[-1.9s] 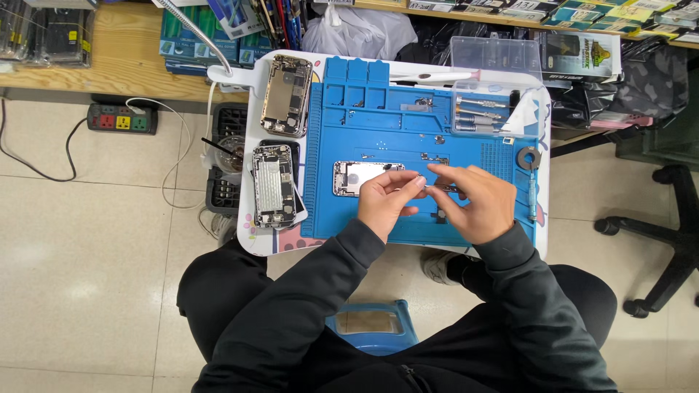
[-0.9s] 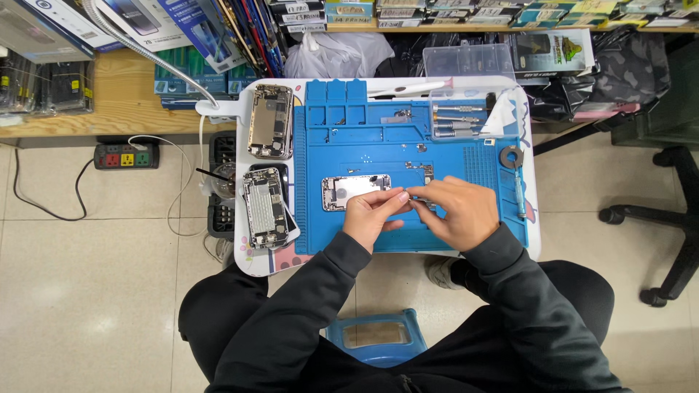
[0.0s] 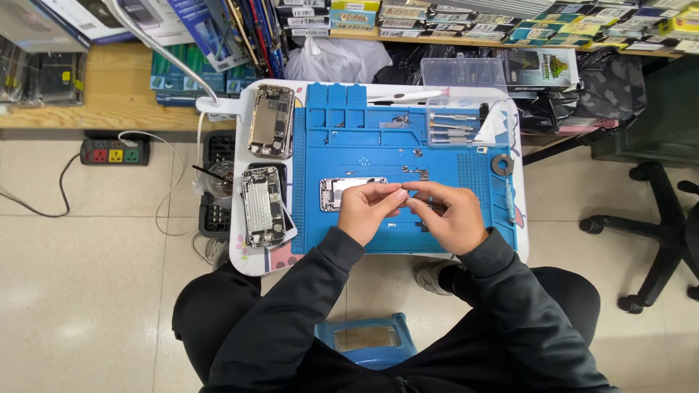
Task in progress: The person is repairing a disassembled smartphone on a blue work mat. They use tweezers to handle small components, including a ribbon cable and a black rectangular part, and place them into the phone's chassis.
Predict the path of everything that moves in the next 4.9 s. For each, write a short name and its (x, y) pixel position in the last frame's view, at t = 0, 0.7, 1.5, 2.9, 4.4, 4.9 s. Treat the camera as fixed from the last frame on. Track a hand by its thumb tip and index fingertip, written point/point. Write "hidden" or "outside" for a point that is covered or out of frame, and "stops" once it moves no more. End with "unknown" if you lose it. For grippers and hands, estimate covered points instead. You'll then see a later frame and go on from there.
curved metal tweezers: (430, 203) (430, 203) (421, 198) (409, 202) (423, 202) (422, 201)

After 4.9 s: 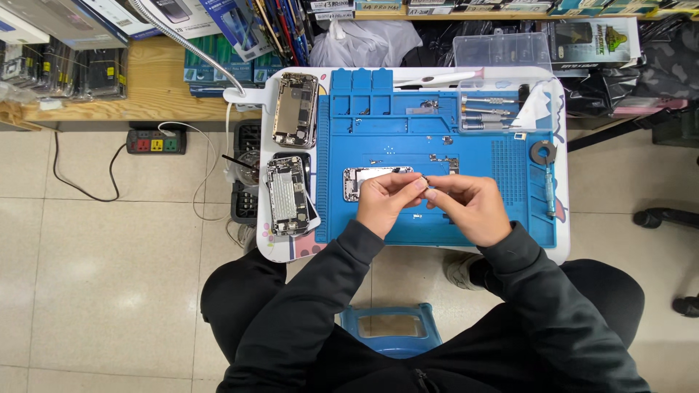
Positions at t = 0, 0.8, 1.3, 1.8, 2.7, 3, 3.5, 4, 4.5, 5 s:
left hand: (424, 185)/(420, 174) (426, 187)/(422, 176) (425, 184)/(420, 171) (424, 179)/(425, 169) (420, 179)/(431, 176) (422, 184)/(433, 181) (423, 185)/(428, 179) (424, 189)/(428, 175) (420, 184)/(418, 174) (428, 188)/(429, 170)
right hand: (427, 192)/(420, 178) (433, 190)/(429, 178) (433, 186)/(431, 185) (437, 184)/(429, 172) (434, 188)/(424, 179) (435, 192)/(425, 184) (433, 194)/(426, 184) (443, 186)/(435, 192) (442, 189)/(430, 184) (441, 182)/(430, 179)

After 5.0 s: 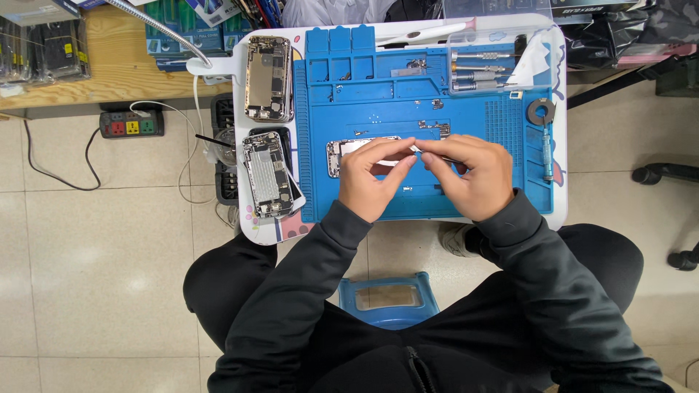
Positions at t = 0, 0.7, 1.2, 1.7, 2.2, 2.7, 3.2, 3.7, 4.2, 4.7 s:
small ribbon cable component: (415, 148) (414, 158) (414, 163) (413, 163) (414, 160) (412, 160) (413, 157) (417, 161) (417, 163) (421, 165)
left hand: (416, 159)/(416, 138) (412, 159)/(415, 148) (412, 164)/(416, 152) (411, 163)/(415, 151) (411, 161)/(415, 150) (411, 163)/(414, 151) (413, 160)/(415, 150) (415, 161)/(419, 154) (410, 163)/(419, 161) (411, 167)/(425, 164)
right hand: (429, 151)/(417, 148) (426, 159)/(419, 157) (421, 166)/(415, 163) (420, 167)/(414, 162) (425, 164)/(418, 163) (420, 167)/(412, 161) (424, 162)/(415, 161) (424, 157)/(418, 163) (429, 159)/(415, 177) (431, 163)/(413, 176)

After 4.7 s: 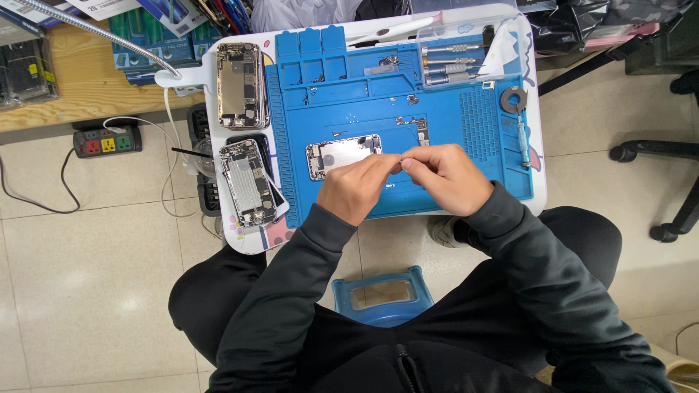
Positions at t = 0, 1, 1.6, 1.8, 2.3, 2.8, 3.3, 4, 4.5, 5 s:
curved metal tweezers: (424, 166) (436, 169) (424, 168) (426, 165) (430, 163) (428, 164) (444, 148) (430, 156) (427, 156) (424, 159)
left hand: (391, 165)/(403, 161) (394, 171)/(410, 163) (387, 164)/(399, 159) (390, 159)/(402, 153) (395, 161)/(407, 154) (388, 162)/(400, 156) (388, 154)/(397, 140) (385, 156)/(393, 152) (389, 156)/(394, 149) (393, 160)/(388, 136)
right hand: (410, 159)/(394, 173) (417, 163)/(410, 181) (408, 163)/(391, 167) (412, 156)/(395, 161) (412, 158)/(394, 164) (408, 156)/(391, 164) (428, 142)/(411, 151) (412, 157)/(411, 152) (413, 155)/(410, 151) (399, 162)/(398, 155)

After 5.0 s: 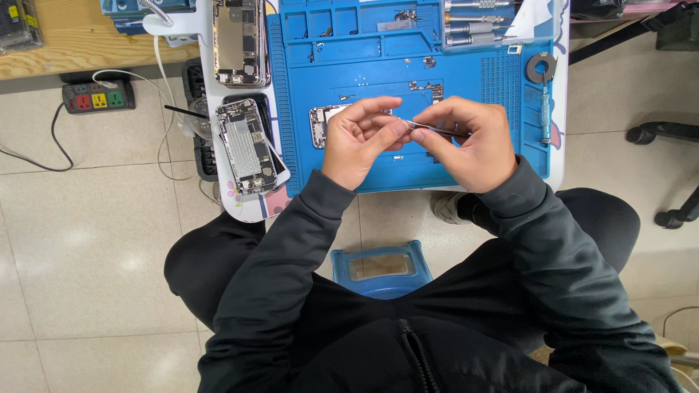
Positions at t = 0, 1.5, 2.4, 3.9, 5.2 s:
curved metal tweezers: (439, 129) (476, 102) (479, 106) (491, 109) (441, 121)
small ribbon cable component: (406, 124) (333, 42) (331, 59) (322, 60) (322, 60)
left hand: (405, 128)/(400, 101) (327, 48)/(327, 46) (327, 58)/(328, 62) (374, 133)/(374, 107) (366, 118)/(362, 101)
right hand: (411, 131)/(411, 123) (459, 98)/(465, 87) (461, 100)/(469, 88) (483, 110)/(488, 102) (437, 120)/(436, 109)

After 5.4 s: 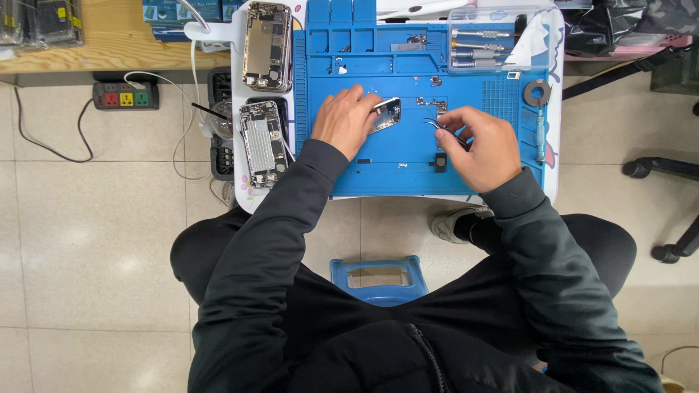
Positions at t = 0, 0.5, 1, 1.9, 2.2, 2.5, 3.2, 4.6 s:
silver phone chassis: (371, 118) (381, 134) (385, 167) (389, 171) (390, 172) (390, 170) (405, 168) (405, 164)
curved metal tweezers: (447, 130) (454, 127) (422, 150) (422, 155) (423, 154) (421, 154) (419, 152) (425, 150)
black rectangular part: (391, 107) (385, 98) (390, 131) (399, 135) stops
left hand: (375, 114)/(376, 108) (382, 112)/(388, 95) (381, 150)/(398, 134) (396, 155)/(408, 141) (399, 156)/(407, 142) (395, 150)/(407, 143) (395, 153)/(407, 139) (393, 149)/(403, 129)
right hand: (443, 132)/(442, 121) (446, 125)/(447, 117) (418, 145)/(412, 149) (419, 149)/(412, 152) (415, 149)/(411, 150) (412, 151)/(409, 151) (406, 150)/(398, 141) (413, 143)/(404, 130)

